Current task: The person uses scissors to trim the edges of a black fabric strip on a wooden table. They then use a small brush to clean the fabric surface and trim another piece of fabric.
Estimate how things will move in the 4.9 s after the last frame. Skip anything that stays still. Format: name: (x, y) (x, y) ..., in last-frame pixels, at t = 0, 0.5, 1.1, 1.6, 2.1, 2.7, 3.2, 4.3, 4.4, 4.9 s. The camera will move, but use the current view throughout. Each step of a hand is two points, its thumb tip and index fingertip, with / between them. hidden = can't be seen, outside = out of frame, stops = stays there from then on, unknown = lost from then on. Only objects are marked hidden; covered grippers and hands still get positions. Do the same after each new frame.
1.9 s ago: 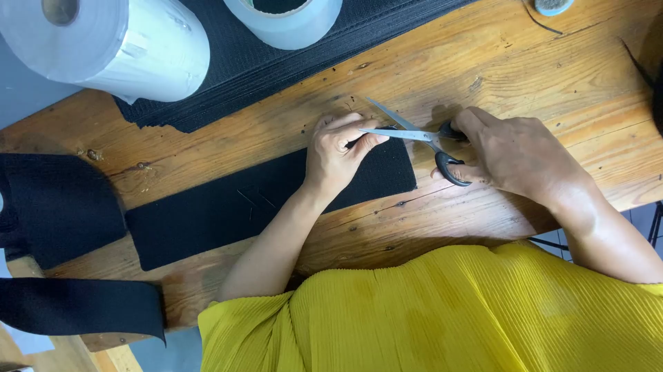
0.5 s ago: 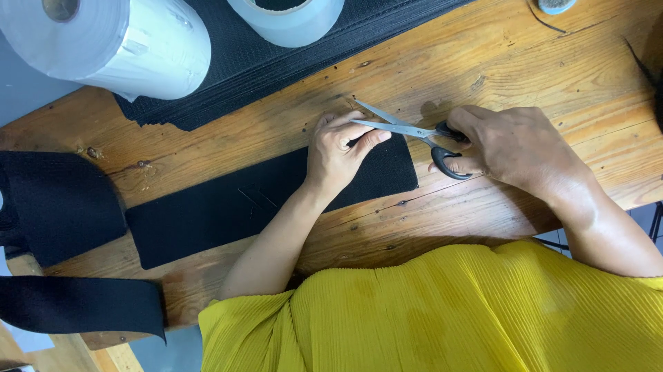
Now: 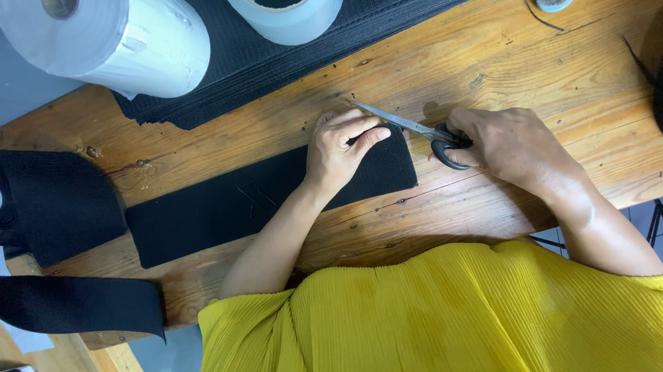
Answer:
black-handled scissors: (429, 132) (433, 128) (431, 136) (432, 139) (427, 137) (423, 134) (421, 133) (449, 107) (445, 107) (440, 86)
left hand: (386, 130)/(384, 124) (387, 133)/(381, 126) (385, 134)/(381, 126) (386, 133)/(382, 129) (385, 133)/(382, 130) (384, 131)/(384, 129) (382, 130)/(382, 129) (385, 132)/(381, 128) (385, 132)/(381, 127) (377, 117)/(370, 112)
right hand: (441, 152)/(459, 136) (443, 166)/(454, 142) (448, 169)/(463, 153) (442, 172)/(466, 152) (445, 161)/(463, 143) (436, 157)/(454, 137) (431, 160)/(456, 134) (456, 152)/(468, 119) (455, 145)/(470, 120) (464, 114)/(483, 78)

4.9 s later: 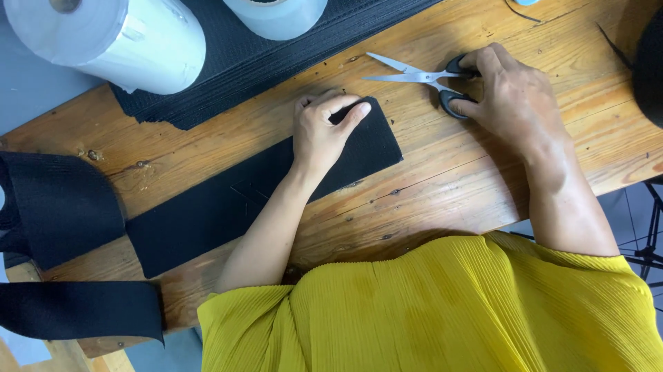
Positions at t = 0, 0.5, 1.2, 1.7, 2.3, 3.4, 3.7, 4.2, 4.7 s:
black-handled scissors: (428, 77) (431, 76) (429, 95) (422, 95) stops
right hand: (453, 104)/(468, 68) (452, 101)/(465, 65) (451, 115)/(465, 85) (409, 117)/(416, 96) (371, 110)/(377, 112) (374, 108)/(377, 116) (372, 115)/(373, 119) (385, 149)/(396, 154) (385, 150)/(401, 158)

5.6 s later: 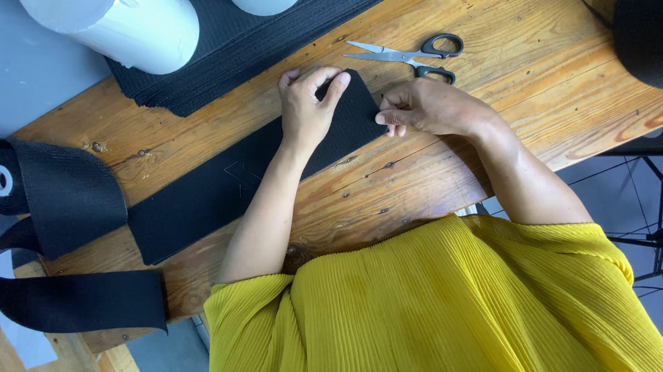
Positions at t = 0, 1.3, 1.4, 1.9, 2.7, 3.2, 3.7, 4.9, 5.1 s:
black-handled scissors: (408, 57) (408, 57) (408, 57) (408, 57) (408, 57) (408, 57) (408, 57) (420, 100) (385, 114)
black fabric strip with stitching: (251, 169) (296, 184) (297, 181) (296, 182) (313, 178) (309, 177) (310, 177) (302, 179) (300, 179)
left hand: (347, 77)/(346, 79) (338, 73)/(334, 78) (337, 68)/(334, 75) (331, 69)/(334, 63) (371, 85)/(364, 84) (372, 81)/(361, 83) (371, 88)/(367, 81) (361, 80)/(365, 77) (360, 80)/(362, 76)
right hand: (375, 119)/(390, 131) (387, 114)/(399, 121) (387, 108)/(403, 114) (384, 99)/(406, 102) (377, 89)/(396, 95) (384, 101)/(386, 109) (376, 94)/(382, 99) (410, 133)/(405, 134) (391, 144)/(386, 147)

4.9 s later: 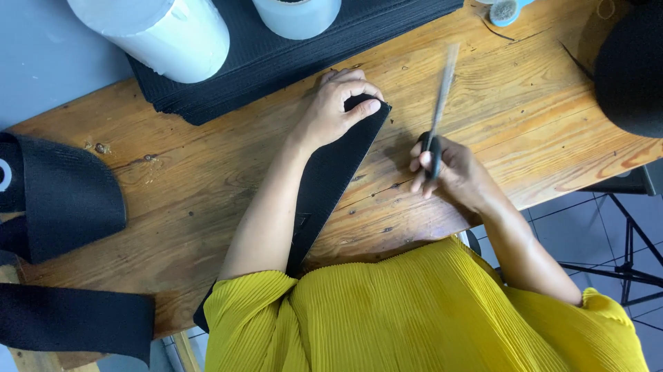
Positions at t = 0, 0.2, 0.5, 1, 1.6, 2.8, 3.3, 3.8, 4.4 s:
black-handled scissors: (435, 126) (402, 137) (390, 132) (388, 125) (383, 127) (381, 125) (383, 126) (387, 125) (394, 132)
right hand: (420, 156)/(413, 156) (401, 165)/(394, 167) (394, 153)/(384, 166) (397, 147)/(389, 160) (393, 150)/(390, 165) (390, 149)/(389, 162) (388, 151)/(392, 163) (390, 155)/(400, 166) (401, 159)/(401, 170)

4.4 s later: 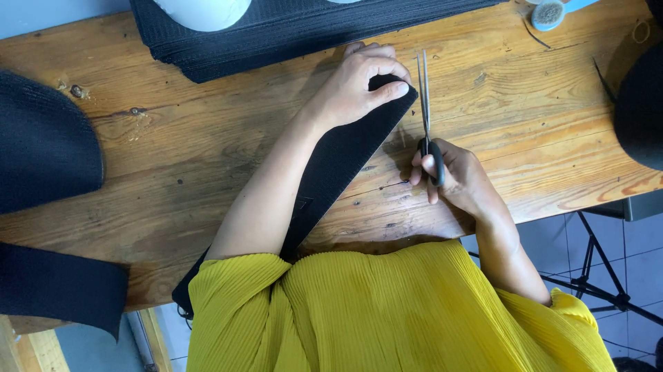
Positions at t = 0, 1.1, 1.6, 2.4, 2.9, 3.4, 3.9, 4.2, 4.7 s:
black-handled scissors: (427, 126) (417, 119) stops
right hand: (422, 155)/(417, 165) (403, 152)/(409, 160) (399, 160)/(411, 158) (397, 158)/(420, 157) (396, 157)/(418, 156) (395, 153)/(411, 154) (394, 158)/(418, 154) (395, 158)/(424, 155) (398, 153)/(407, 156)

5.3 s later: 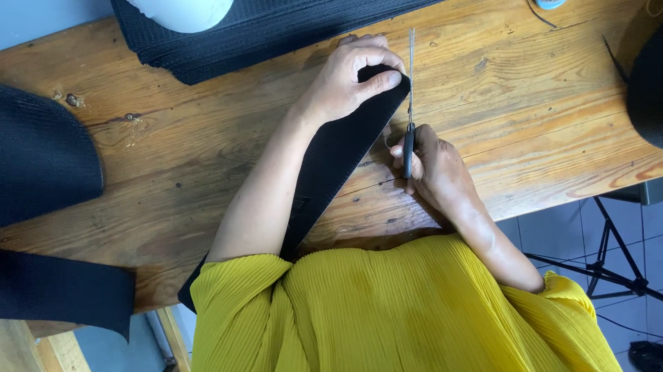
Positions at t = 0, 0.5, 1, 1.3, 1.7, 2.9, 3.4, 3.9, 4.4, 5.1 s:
black-handled scissors: (410, 110) (414, 111) (418, 111) (419, 110) (429, 116) (415, 112) (422, 110) (419, 115) (430, 104) (439, 52)
left hand: (401, 74)/(403, 77) (401, 77)/(403, 75) (402, 79)/(402, 79) (401, 79)/(402, 78) (403, 78)/(404, 78) (401, 80)/(398, 79) (402, 78)/(401, 79) (401, 79)/(401, 77) (400, 83)/(402, 78) (412, 95)/(412, 56)
right hand: (392, 146)/(403, 151) (394, 148)/(408, 147) (402, 155)/(434, 149) (406, 154)/(439, 149) (421, 148)/(422, 160) (403, 155)/(430, 150) (417, 144)/(421, 154) (416, 158)/(422, 156) (425, 137)/(425, 145) (410, 99)/(426, 71)

